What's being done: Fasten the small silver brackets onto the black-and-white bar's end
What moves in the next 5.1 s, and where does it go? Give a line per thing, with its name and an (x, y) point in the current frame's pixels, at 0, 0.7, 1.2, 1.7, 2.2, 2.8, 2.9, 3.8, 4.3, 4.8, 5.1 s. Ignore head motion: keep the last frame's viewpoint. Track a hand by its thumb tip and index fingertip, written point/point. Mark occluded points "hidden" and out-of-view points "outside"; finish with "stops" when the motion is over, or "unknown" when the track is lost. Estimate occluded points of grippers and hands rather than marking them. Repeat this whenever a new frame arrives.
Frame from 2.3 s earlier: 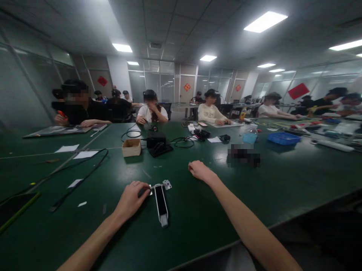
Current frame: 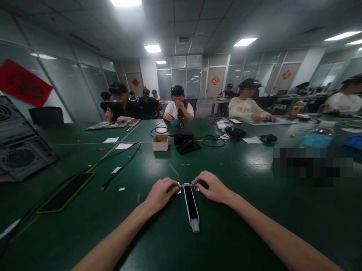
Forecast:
black-and-white bar: (191, 205) (191, 205) (191, 205) (191, 205) (191, 205) (191, 207) (191, 206) (248, 159) (248, 156) hidden hidden
small silver bracket: (179, 188) (179, 187) (179, 187) (179, 188) (178, 187) (177, 187) (178, 187) (235, 156) (236, 154) (241, 153) (241, 152)
right hand: (197, 184)/(195, 185) (197, 185)/(195, 185) (197, 185)/(195, 185) (197, 186)/(195, 186) (197, 186)/(195, 185) (187, 192)/(187, 185) (184, 196)/(186, 187) (242, 157)/(244, 154) (242, 158)/(237, 153) (246, 158)/(241, 151) (246, 158)/(241, 152)

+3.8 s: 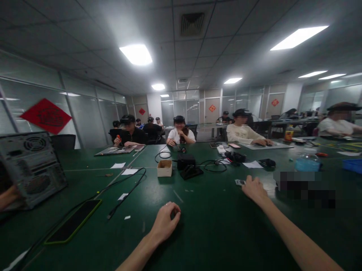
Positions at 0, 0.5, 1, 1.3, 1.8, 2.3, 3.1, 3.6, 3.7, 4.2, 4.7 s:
black-and-white bar: (251, 186) (251, 182) hidden hidden hidden hidden (259, 191) stops
small silver bracket: (239, 182) (240, 180) (246, 178) (245, 177) (245, 177) (244, 179) (243, 179) stops
right hand: (245, 183)/(247, 180) (246, 185)/(241, 179) (250, 184)/(244, 177) (250, 184)/(244, 178) (250, 185)/(244, 177) (251, 185)/(244, 176) (248, 181)/(252, 173) (250, 182)/(260, 181) (251, 182)/(262, 181) (251, 182)/(263, 180) (252, 180)/(260, 186)

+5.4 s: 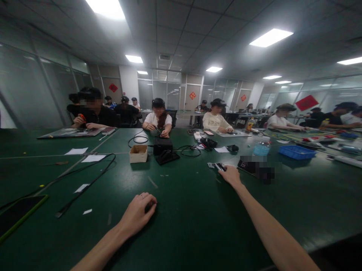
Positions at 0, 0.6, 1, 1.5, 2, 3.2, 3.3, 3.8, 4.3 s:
black-and-white bar: (223, 170) (224, 167) (223, 166) (223, 166) (222, 165) (224, 162) (223, 165) (198, 170) (169, 204)
right hand: (220, 170)/(223, 170) (222, 168)/(225, 167) (223, 169)/(224, 165) (220, 167)/(224, 166) (222, 165)/(224, 168) (222, 163)/(225, 168) (222, 163)/(224, 169) (197, 173)/(199, 171) (164, 213)/(171, 206)

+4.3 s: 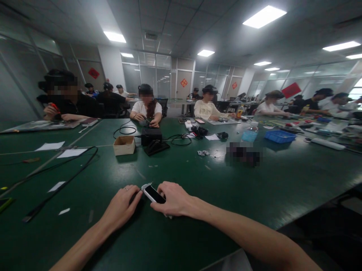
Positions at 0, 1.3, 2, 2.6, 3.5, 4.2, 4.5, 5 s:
black-and-white bar: (156, 197) (148, 217) stops
small silver bracket: (200, 153) (200, 153) (200, 153) (200, 153) (200, 153) (195, 155) (192, 156) (183, 170)
right hand: (151, 206)/(159, 198) (203, 155)/(205, 151) (206, 153)/(204, 153) (199, 155)/(200, 156) (211, 154)/(211, 153) (196, 152)/(201, 149) (190, 158)/(191, 151) (184, 170)/(184, 159)

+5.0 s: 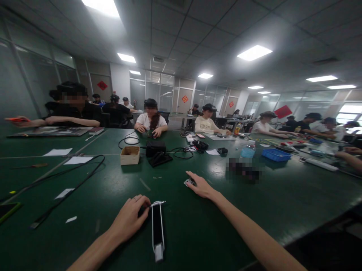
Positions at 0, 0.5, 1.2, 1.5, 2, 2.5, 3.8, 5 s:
right hand: (188, 182)/(187, 171) (209, 165)/(214, 165) (207, 173)/(205, 174) (201, 177)/(197, 178) (198, 176)/(193, 174) (168, 199)/(163, 196) (164, 207)/(162, 201) (196, 177)/(196, 179)

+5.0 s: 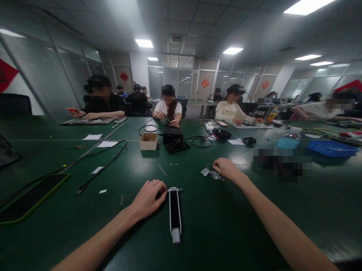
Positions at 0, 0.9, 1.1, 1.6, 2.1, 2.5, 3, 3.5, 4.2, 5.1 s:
left hand: (166, 192)/(167, 193) (169, 192)/(171, 187) (171, 194)/(175, 190) (165, 192)/(167, 190) (163, 194)/(164, 192) (164, 193)/(166, 192) (167, 191)/(168, 192) stops
right hand: (215, 167)/(214, 168) (181, 184)/(182, 181) (173, 194)/(177, 189) (182, 187)/(182, 185) (183, 192)/(181, 191) (183, 192)/(182, 191) (197, 177)/(195, 176) (229, 177)/(226, 178) (222, 174)/(221, 174) (185, 189)/(185, 189)

